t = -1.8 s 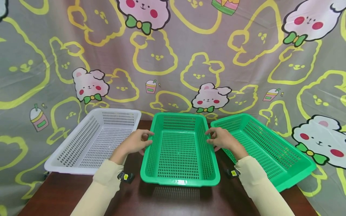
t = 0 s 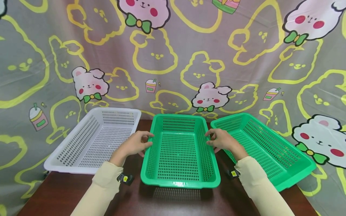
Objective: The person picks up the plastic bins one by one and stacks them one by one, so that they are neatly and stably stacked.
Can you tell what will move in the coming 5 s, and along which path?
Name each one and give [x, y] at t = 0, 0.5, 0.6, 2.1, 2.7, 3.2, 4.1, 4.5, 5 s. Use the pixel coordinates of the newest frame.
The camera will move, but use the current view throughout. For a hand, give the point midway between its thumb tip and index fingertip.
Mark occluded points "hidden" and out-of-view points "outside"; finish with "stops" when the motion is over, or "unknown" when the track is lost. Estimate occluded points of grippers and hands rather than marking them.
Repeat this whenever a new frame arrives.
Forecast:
white perforated plastic bin: [99, 142] [99, 142] [99, 142] [101, 143] [102, 145] [102, 141] [108, 127] [114, 126] [122, 121]
left hand: [153, 140] [140, 135] [136, 133] unknown
right hand: [206, 140] [200, 131] [196, 131] [130, 141] [128, 146] [130, 140] [138, 126] [146, 124] [156, 118]

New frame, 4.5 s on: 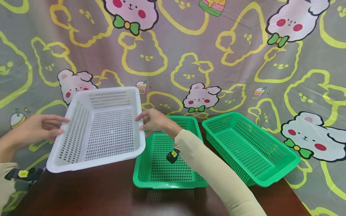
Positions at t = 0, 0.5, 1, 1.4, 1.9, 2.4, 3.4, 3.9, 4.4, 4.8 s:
white perforated plastic bin: [103, 129] [111, 124] [121, 123] [131, 123] [138, 124] [145, 126] [156, 129] [161, 130] [166, 132] [168, 134]
left hand: [66, 127] [75, 122] [84, 121] [95, 120] [104, 121] [110, 122] [121, 125] [127, 125] [132, 128] [135, 130]
right hand: [137, 126] [147, 120] [156, 119] [165, 119] [173, 120] [179, 122] [191, 126] [195, 128] [200, 131] [201, 132]

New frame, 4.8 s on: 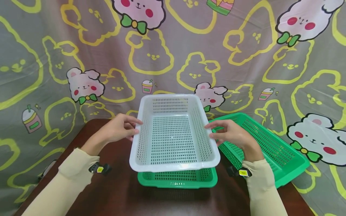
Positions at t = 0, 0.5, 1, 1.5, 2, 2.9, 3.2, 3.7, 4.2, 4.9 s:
white perforated plastic bin: [173, 133] [175, 136] [176, 139] [177, 141] [177, 142] [177, 144] [177, 145] [177, 146] [177, 148] [177, 150]
left hand: [140, 129] [143, 131] [145, 133] [146, 135] [146, 136] [147, 139] [148, 139] [148, 140] stops
right hand: [207, 132] [208, 136] [208, 139] [209, 141] [208, 143] [207, 146] [207, 146] [207, 148] [207, 149] [207, 150]

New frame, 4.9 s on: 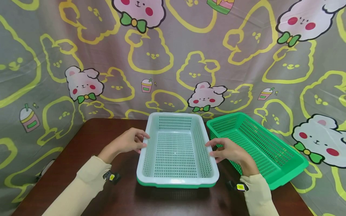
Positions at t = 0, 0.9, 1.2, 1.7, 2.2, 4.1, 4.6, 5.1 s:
left hand: [147, 143] [147, 143] [147, 144] [147, 144] [165, 141] [236, 152] [237, 153] [232, 144]
right hand: [206, 151] [206, 151] [206, 151] [206, 151] [212, 146] unknown

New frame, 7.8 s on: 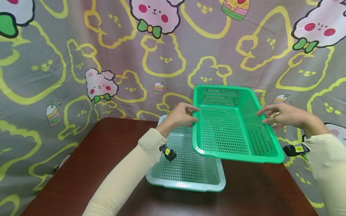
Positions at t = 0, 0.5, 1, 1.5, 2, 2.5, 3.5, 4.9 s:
green perforated plastic bin: [230, 125] [221, 127] [210, 128] [203, 129] [197, 133] [194, 136] [190, 144] [187, 149]
left hand: [199, 115] [189, 117] [178, 117] [171, 119] [165, 123] [162, 126] [159, 134] [157, 141]
right hand: [260, 118] [252, 120] [241, 121] [233, 123] [227, 126] [223, 129] [219, 136] [215, 142]

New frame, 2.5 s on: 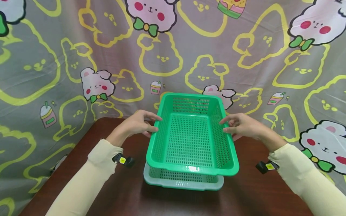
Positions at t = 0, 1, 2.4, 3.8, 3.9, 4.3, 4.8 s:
green perforated plastic bin: [192, 135] [188, 143] [185, 148] [184, 150] stops
left hand: [160, 125] [156, 133] [155, 140] stops
right hand: [221, 127] [217, 135] [212, 141] [211, 144] stops

